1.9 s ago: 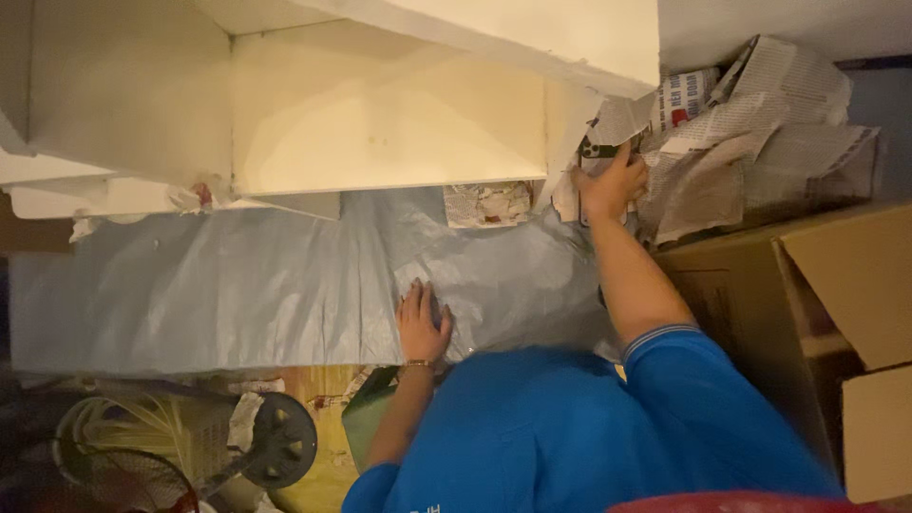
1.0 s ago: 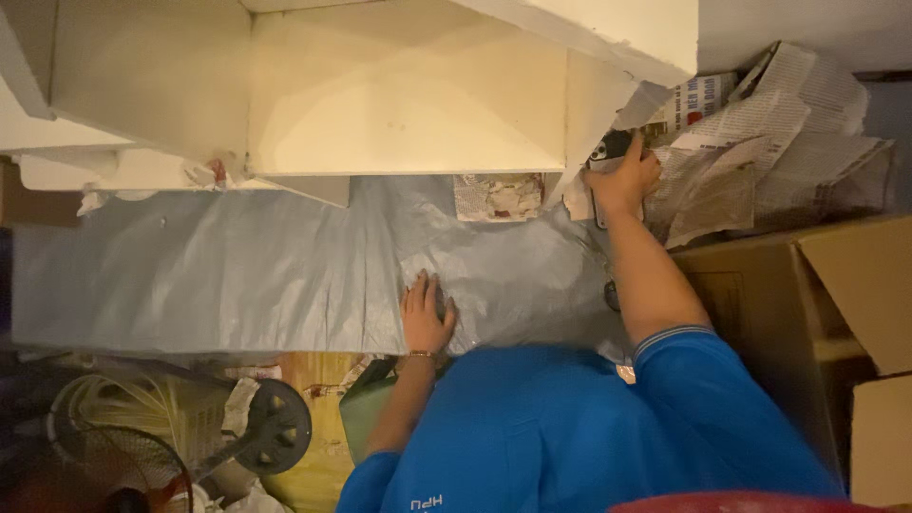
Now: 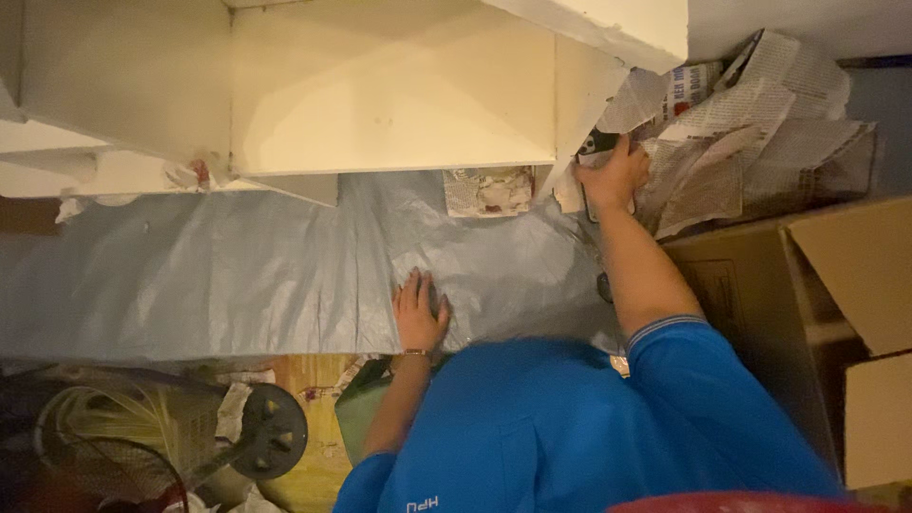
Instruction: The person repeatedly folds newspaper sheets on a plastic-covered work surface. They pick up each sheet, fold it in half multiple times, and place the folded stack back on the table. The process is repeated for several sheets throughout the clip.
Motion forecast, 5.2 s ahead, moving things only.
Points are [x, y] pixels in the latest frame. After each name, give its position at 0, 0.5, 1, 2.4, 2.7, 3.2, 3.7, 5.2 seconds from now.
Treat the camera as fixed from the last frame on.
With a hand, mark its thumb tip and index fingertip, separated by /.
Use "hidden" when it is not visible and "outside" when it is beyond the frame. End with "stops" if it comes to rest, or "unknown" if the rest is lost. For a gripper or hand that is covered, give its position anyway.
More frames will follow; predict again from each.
newspaper piece with blue photos: [704, 182] [704, 182] [704, 182] [549, 255] [504, 262] [463, 270] [494, 283] [487, 274]
long torn newspaper strip: hidden hidden hidden hidden [575, 244] [586, 223] [617, 225] [617, 225]
left hand: [444, 299]/[427, 274] [443, 298]/[426, 274] [443, 298]/[427, 274] [478, 280]/[466, 251] [484, 266]/[492, 267] [428, 272]/[423, 268] [471, 307]/[488, 277] [459, 310]/[464, 285]
right hand: [572, 165]/[623, 129] [571, 170]/[623, 125] [571, 167]/[622, 127] [577, 263]/[555, 261] [550, 262]/[531, 260] [534, 264]/[548, 237] [523, 300]/[508, 273] [542, 298]/[531, 270]

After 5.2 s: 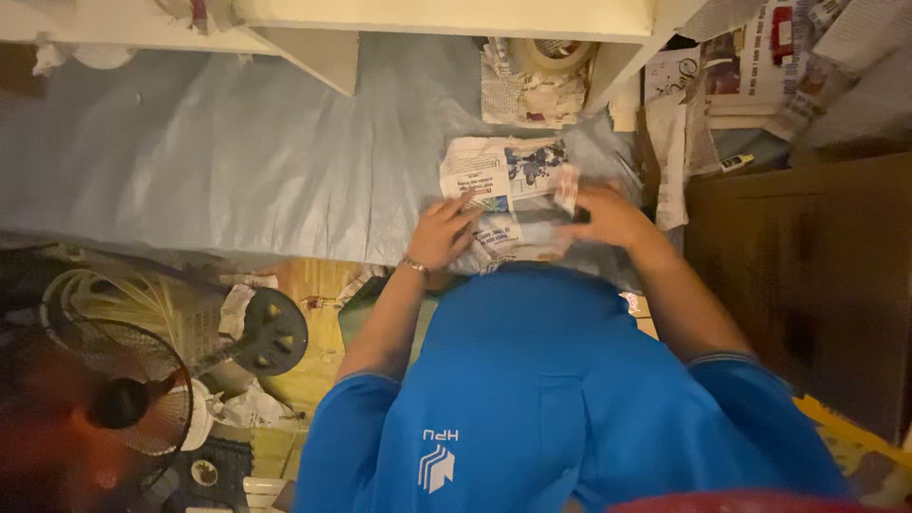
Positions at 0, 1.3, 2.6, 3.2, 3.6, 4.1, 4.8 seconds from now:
newspaper piece with blue photos: [510, 197] [511, 191] [508, 191] [512, 194] [512, 184] [477, 192] [478, 191]
long torn newspaper strip: [674, 157] [674, 157] [674, 157] [737, 143] [729, 147] stops
left hand: [473, 234]/[482, 206] [466, 217]/[459, 197] [500, 225]/[498, 190] [506, 228]/[499, 187] [509, 218]/[500, 179] [511, 224]/[496, 185] [484, 218]/[488, 198]
right hand: [565, 232]/[558, 199] [550, 197]/[561, 187] [578, 169]/[589, 179] [604, 173]/[656, 138] [541, 194]/[538, 202] [513, 233]/[496, 215] [510, 236]/[494, 221]

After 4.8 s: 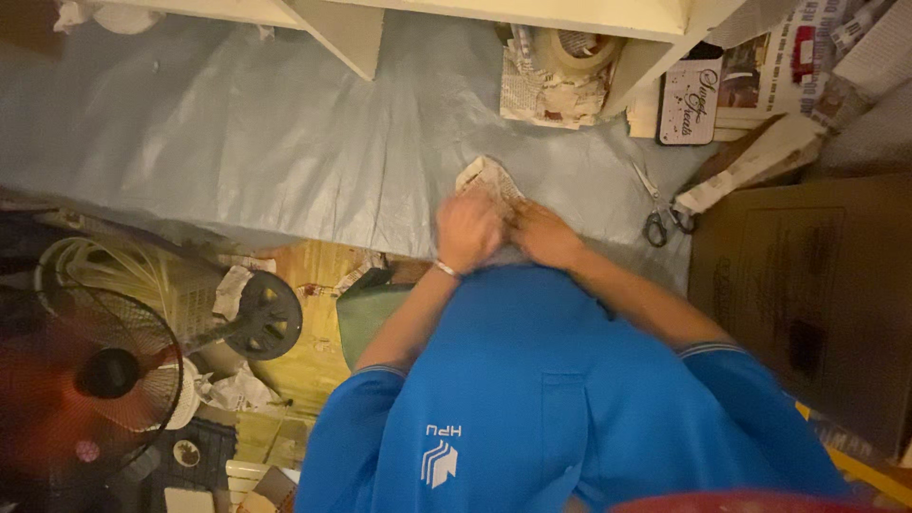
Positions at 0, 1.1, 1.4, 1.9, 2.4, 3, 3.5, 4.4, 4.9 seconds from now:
newspaper piece with blue photos: [489, 190] [491, 204] [489, 205] [505, 215] [499, 211] [509, 210] [512, 219] [510, 75] hidden
left hand: [494, 217]/[498, 197] [481, 206]/[492, 177] [500, 246]/[491, 185] [504, 255]/[514, 204] [469, 192]/[474, 178] [505, 226]/[499, 187] [510, 251]/[503, 204] [513, 51]/[509, 66] [518, 49]/[518, 54]
right hand: [517, 238]/[502, 221] [535, 223]/[518, 204] [550, 237]/[525, 219] [548, 234]/[526, 224] [514, 198]/[525, 199] [513, 187]/[532, 180] [530, 233]/[512, 195] [566, 83]/[581, 51] [562, 86]/[578, 68]

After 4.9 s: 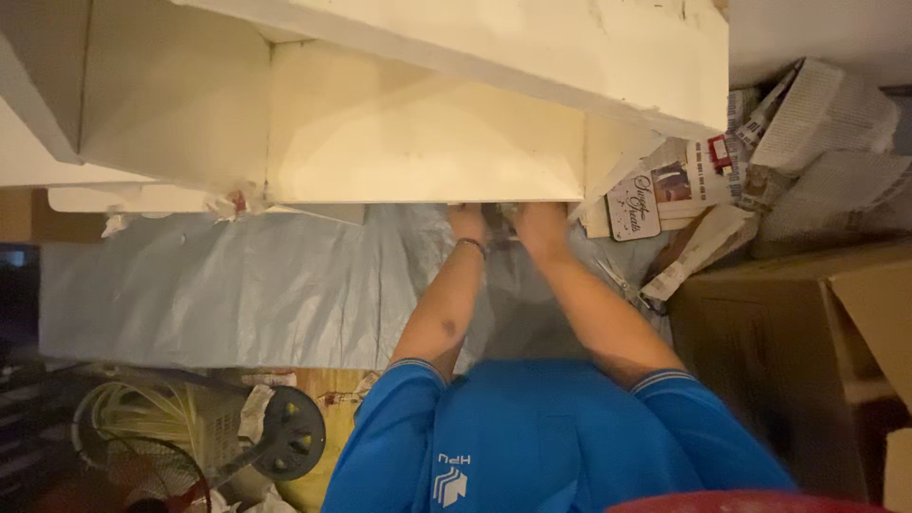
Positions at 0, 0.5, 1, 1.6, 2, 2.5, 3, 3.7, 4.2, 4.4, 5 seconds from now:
newspaper piece with headline and pink photo: [657, 134] [657, 134] [657, 134] [657, 134] [657, 134] [657, 134] [680, 91] [691, 135] [603, 298] [563, 296] [521, 279]
left hand: [474, 180]/[476, 181] [493, 182]/[496, 183] [494, 177]/[496, 178] [474, 239]/[465, 225] [478, 322]/[470, 295] [480, 320]/[472, 293] [482, 318]/[475, 290] [479, 318]/[473, 292] [515, 285]/[539, 281] [532, 283]/[571, 291] [463, 315]/[466, 294]
right hand: [514, 205]/[525, 189] [517, 200]/[522, 190] [510, 202]/[519, 179] [509, 214]/[521, 187] [599, 224]/[627, 197] [653, 166]/[650, 159] [631, 150]/[656, 93] [701, 157]/[711, 129] [584, 340]/[585, 314] [566, 352]/[559, 331] [591, 313]/[583, 299]

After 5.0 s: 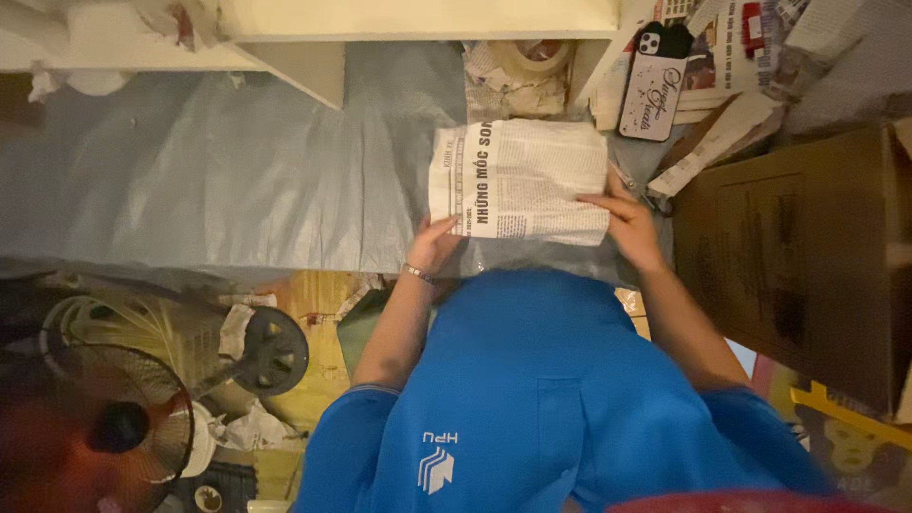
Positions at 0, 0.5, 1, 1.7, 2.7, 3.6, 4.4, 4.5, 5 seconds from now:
newspaper piece with headline and pink photo: [520, 181] [519, 195] [524, 199] [531, 192] [522, 199] [527, 178] stops
left hand: [457, 215]/[460, 194] [456, 204]/[455, 216] [465, 221]/[448, 194] [472, 228]/[473, 217] [479, 214]/[485, 188] [507, 227]/[491, 185] [509, 232]/[509, 196] stops
right hand: [594, 214]/[587, 199] [590, 233]/[589, 191] [574, 258]/[555, 240] [581, 206]/[578, 207] [572, 174]/[589, 173] [545, 193]/[545, 199] [609, 146]/[617, 150] [621, 119]/[650, 106] [619, 77]/[702, 51]

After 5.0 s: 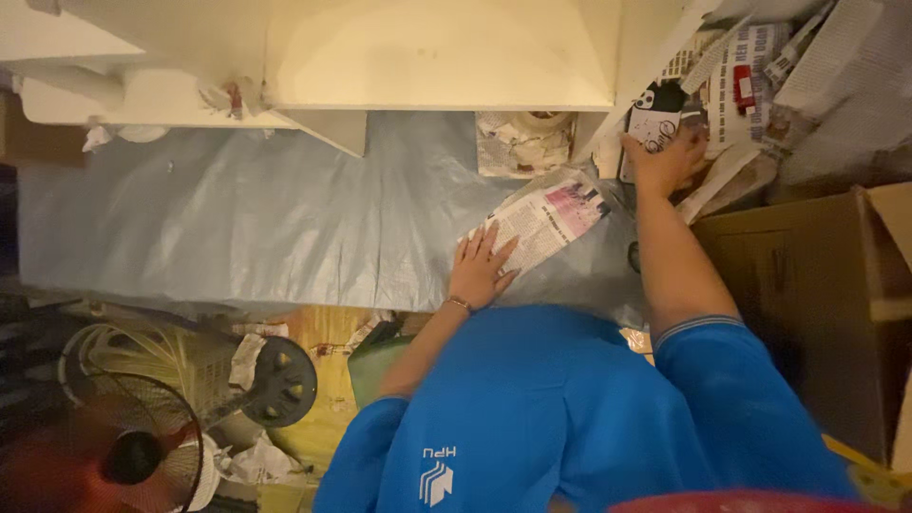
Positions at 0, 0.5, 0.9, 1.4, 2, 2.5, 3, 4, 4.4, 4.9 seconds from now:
newspaper piece with headline and pink photo: [539, 224] [536, 226] [538, 222] [536, 223] [536, 225] [539, 222] [541, 221] [537, 218] [501, 234] [539, 217]
left hand: [516, 273]/[518, 236] [516, 271]/[516, 236] [516, 269]/[516, 235] [516, 271]/[516, 236] [517, 271]/[517, 237] [519, 270]/[518, 236] [518, 271]/[517, 237] [513, 273]/[513, 237] [517, 276]/[518, 241] [519, 274]/[531, 251]
right hand: [619, 131]/[694, 110] [620, 135]/[678, 109] [621, 140]/[679, 109] [621, 140]/[680, 110] [619, 136]/[683, 92] [620, 136]/[681, 93] [621, 135]/[683, 94] [551, 234]/[549, 240] [536, 257]/[529, 237] [561, 221]/[558, 215]

